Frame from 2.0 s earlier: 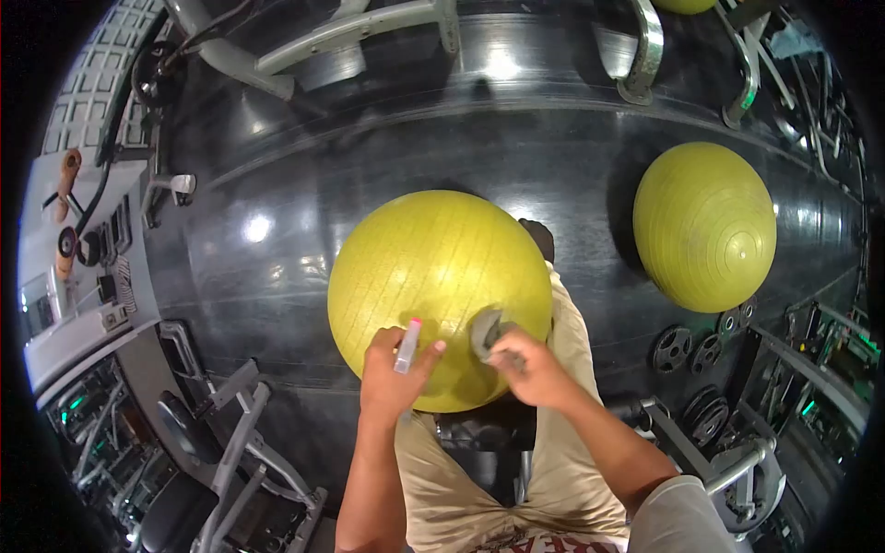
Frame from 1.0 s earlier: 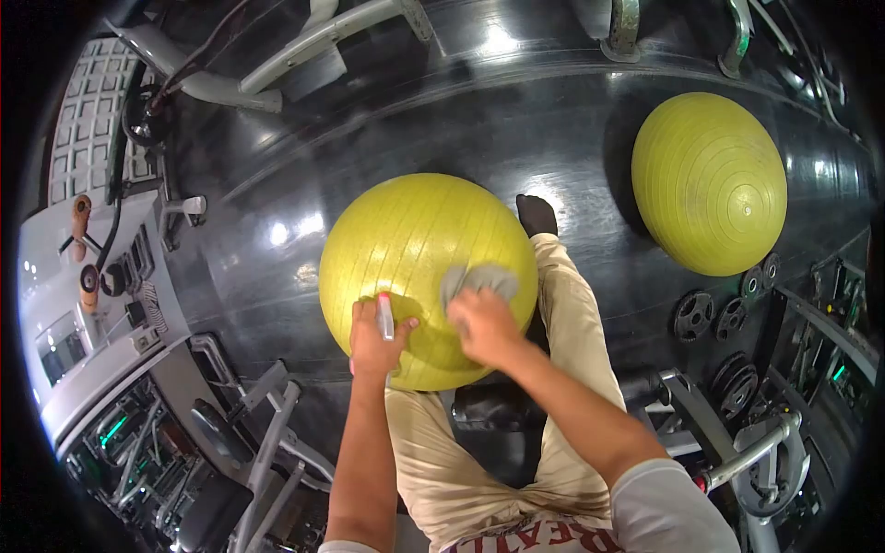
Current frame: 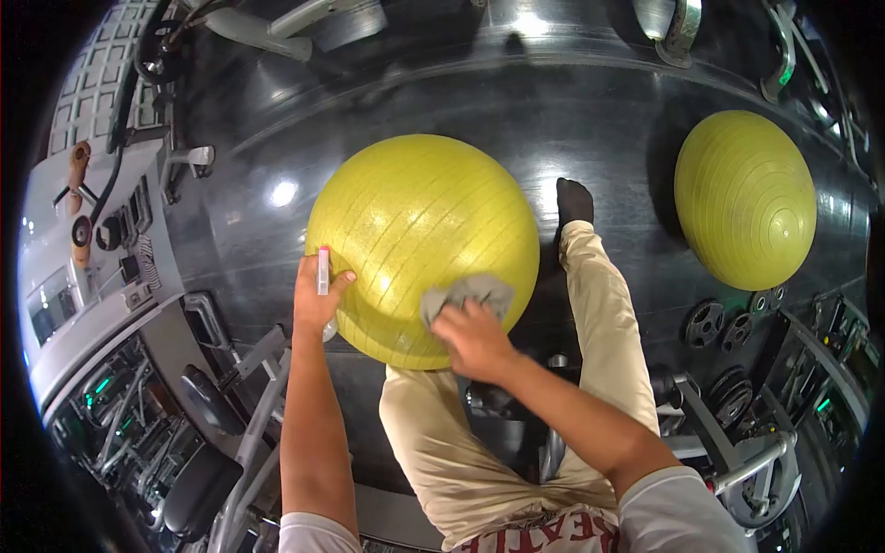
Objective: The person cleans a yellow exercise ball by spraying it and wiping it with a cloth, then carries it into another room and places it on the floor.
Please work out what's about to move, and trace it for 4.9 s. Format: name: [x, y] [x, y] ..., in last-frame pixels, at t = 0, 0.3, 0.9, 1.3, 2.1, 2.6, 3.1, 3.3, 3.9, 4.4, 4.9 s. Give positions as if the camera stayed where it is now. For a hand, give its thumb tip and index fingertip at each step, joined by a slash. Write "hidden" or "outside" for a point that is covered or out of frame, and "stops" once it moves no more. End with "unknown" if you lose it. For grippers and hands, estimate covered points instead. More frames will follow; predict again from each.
yellow exercise ball: [422, 252] [420, 245] [408, 218] [404, 211] [481, 276] [478, 288] stops
clear spray bottle with pink nozzle: [324, 275] [311, 263] [285, 314] [312, 314] [346, 325] [421, 416] [391, 441] [397, 426] [400, 418] [398, 409] [468, 402]
gray cloth: [465, 297] [475, 340] [543, 268] [537, 248] [595, 278] [639, 282] [479, 182] [455, 275] [481, 190] [485, 389] [642, 213]
left hand: [354, 278]/[332, 264] [341, 260]/[317, 251] [302, 291]/[291, 292] [303, 280]/[317, 277] [371, 305]/[368, 317] [453, 403]/[440, 417] [420, 433]/[415, 427] [423, 427]/[415, 418] [431, 422]/[418, 410] [428, 418]/[416, 403] [496, 413]/[474, 404]
right hand: [454, 341]/[443, 330] [482, 370]/[475, 358] [533, 208]/[539, 228] [525, 191]/[520, 207] [571, 276]/[591, 248] [695, 261]/[652, 252] [486, 231]/[483, 187] [459, 323]/[452, 295] [503, 225]/[508, 178] [502, 422]/[497, 407] [643, 233]/[641, 223]

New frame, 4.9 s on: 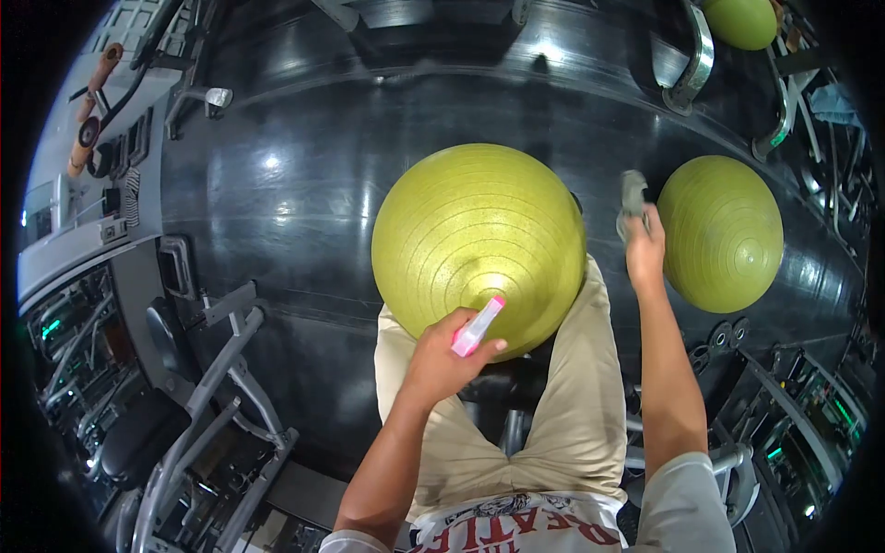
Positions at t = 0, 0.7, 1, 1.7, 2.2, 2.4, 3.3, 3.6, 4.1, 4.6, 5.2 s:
clear spray bottle with pink nozzle: [476, 329] [428, 329] [509, 317] [432, 265] [429, 266] [431, 264] [399, 329] [387, 370] [351, 380] [365, 380] [359, 379]
gray cloth: [632, 202] [476, 353] [637, 197] [494, 339] [505, 290] [492, 358] [490, 373] [517, 304] [458, 245] [464, 392] [399, 291]
left hand: [501, 341]/[480, 333] [458, 339]/[443, 326] [527, 328]/[504, 322] [461, 280]/[436, 266] [459, 282]/[434, 268] [461, 279]/[435, 265] [424, 340]/[417, 322] [417, 371]/[402, 369] [377, 377]/[371, 373] stops
right hand: [631, 217]/[630, 211] [483, 377]/[477, 363] [636, 209]/[634, 206] [502, 368]/[494, 351] [500, 328]/[501, 311] [488, 385]/[489, 370] [487, 391]/[491, 379] [527, 303]/[526, 290] [445, 296]/[438, 268] [472, 390]/[471, 380] [413, 325]/[414, 319]

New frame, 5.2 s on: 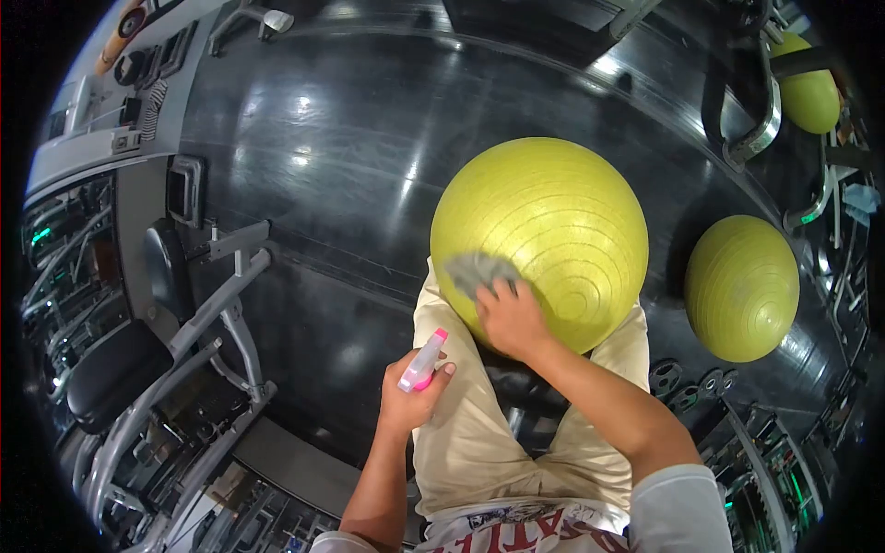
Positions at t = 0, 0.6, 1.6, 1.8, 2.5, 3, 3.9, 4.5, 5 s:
clear spray bottle with pink nozzle: [422, 364] [423, 371] [445, 366] [436, 367] [425, 372] [430, 362] [406, 355] [399, 353] [376, 362]
gray cloth: [477, 272] [510, 157] [569, 140] [545, 211] [567, 200] [468, 264] [468, 180] [506, 356] [447, 198]
left hand: [450, 369]/[441, 360] [449, 376]/[441, 362] [468, 374]/[457, 355] [462, 373]/[452, 356] [445, 372]/[439, 367] [449, 369]/[440, 351] [427, 362]/[422, 346] [423, 366]/[419, 349] [403, 372]/[398, 350]
right hand: [485, 313]/[487, 306] [514, 202]/[521, 188] [564, 178]/[557, 156] [536, 258]/[537, 232] [571, 210]/[571, 191] [473, 308]/[475, 304] [469, 206]/[468, 198] [517, 347]/[516, 334] [445, 245]/[449, 240]

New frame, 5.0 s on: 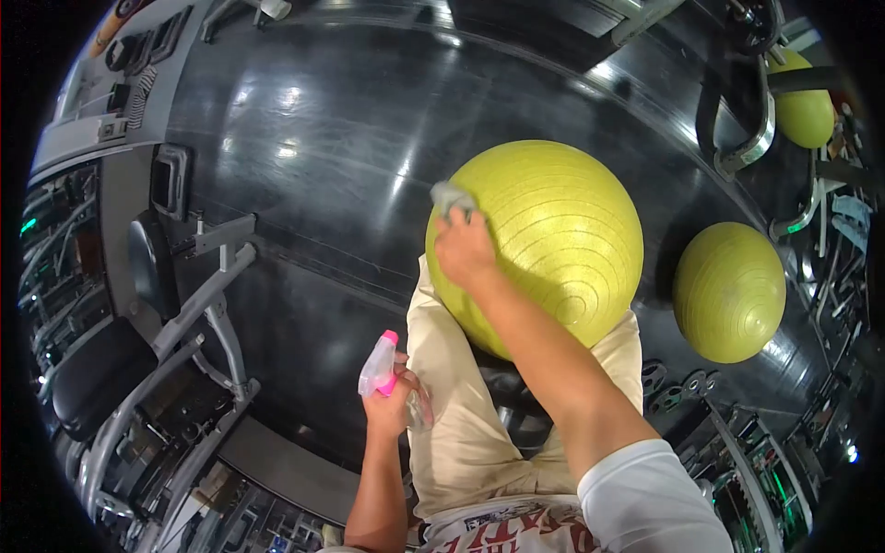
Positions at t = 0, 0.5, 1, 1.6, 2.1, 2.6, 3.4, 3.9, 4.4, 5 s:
clear spray bottle with pink nozzle: [379, 368] [376, 370] [398, 365] [434, 374] [500, 403] [469, 380] [409, 377] [424, 376] [436, 372] [438, 372]
gray cloth: [451, 199] [500, 348] [476, 185] [554, 374] [651, 185] [514, 373] [452, 297] [518, 364] [535, 209] [565, 348]
left hand: [408, 378]/[401, 355] [402, 381]/[396, 359] [424, 374]/[417, 355] [454, 380]/[448, 372] [520, 405]/[510, 398] [486, 390]/[473, 377] [435, 383]/[425, 374] [444, 383]/[435, 371] [456, 381]/[444, 371] [463, 376]/[453, 367]
right hand: [448, 247]/[451, 242] [516, 385]/[509, 368] [487, 223]/[490, 201] [566, 375]/[571, 362] [644, 208]/[645, 193] [523, 391]/[525, 379] [473, 340]/[475, 331] [543, 362]/[542, 351] [536, 261]/[539, 227] [571, 344]/[572, 314]

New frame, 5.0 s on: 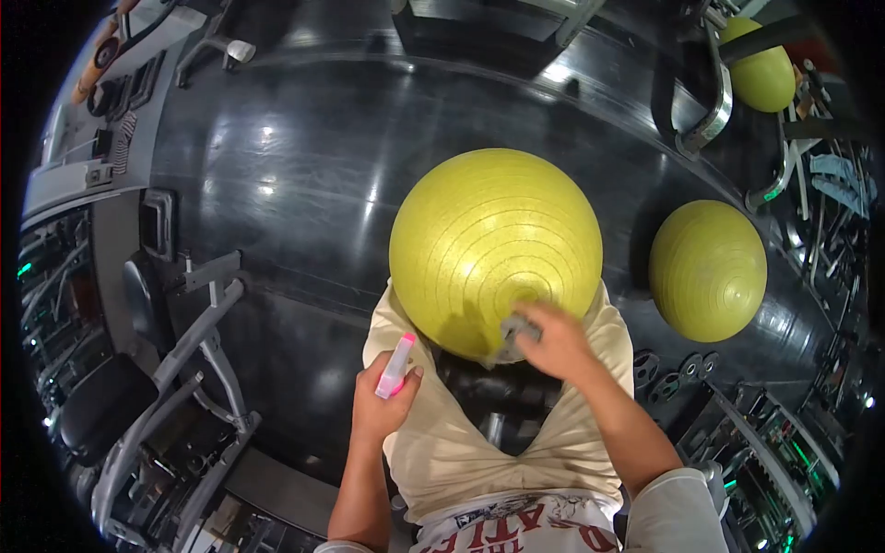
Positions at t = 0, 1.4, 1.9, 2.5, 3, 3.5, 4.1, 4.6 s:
yellow exercise ball: [495, 256] [472, 182] [446, 172] [498, 265] stops
clear spray bottle with pink nozzle: [394, 369] [366, 201] [342, 198] [393, 243] [434, 307] [393, 383] [372, 388] [389, 374]
gray cloth: [514, 337] [581, 295] [560, 219] [602, 298] [645, 236] [539, 153] [502, 327] [476, 244]
left hand: [417, 371]/[408, 364] [400, 200]/[380, 203] [363, 190]/[357, 190] [421, 236]/[406, 248] [472, 318]/[453, 314] [428, 382]/[414, 378] [404, 381]/[393, 380] [417, 371]/[406, 367]
right hand: [520, 333]/[517, 304] [597, 265]/[598, 253] [561, 179]/[549, 196] [606, 263]/[606, 275] [661, 225]/[652, 235] [534, 162]/[534, 168] [503, 322]/[516, 311] [475, 282]/[480, 267]

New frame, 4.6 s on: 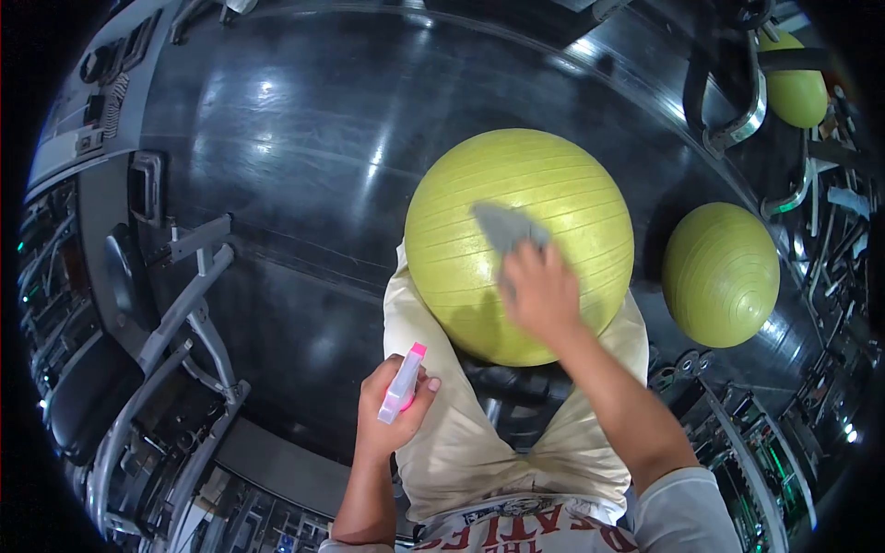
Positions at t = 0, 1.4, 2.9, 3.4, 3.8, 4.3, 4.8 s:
clear spray bottle with pink nozzle: [401, 386] [435, 374] [473, 355] [413, 355] [378, 357] [343, 348] [352, 357]
gray cloth: [509, 234] [506, 353] [633, 238] [528, 366] [480, 111] [444, 326] [438, 157]
left hand: [435, 384]/[421, 378] [454, 376]/[441, 366] [501, 358]/[484, 356] [447, 355]/[431, 361] [402, 357]/[388, 360] [366, 347]/[358, 350] [373, 354]/[362, 353]
right hand: [504, 278]/[511, 260] [514, 382]/[515, 369] [615, 259]/[622, 255] [524, 364]/[528, 350] [489, 128]/[496, 120] [459, 365]/[464, 359] [412, 191]/[421, 178]

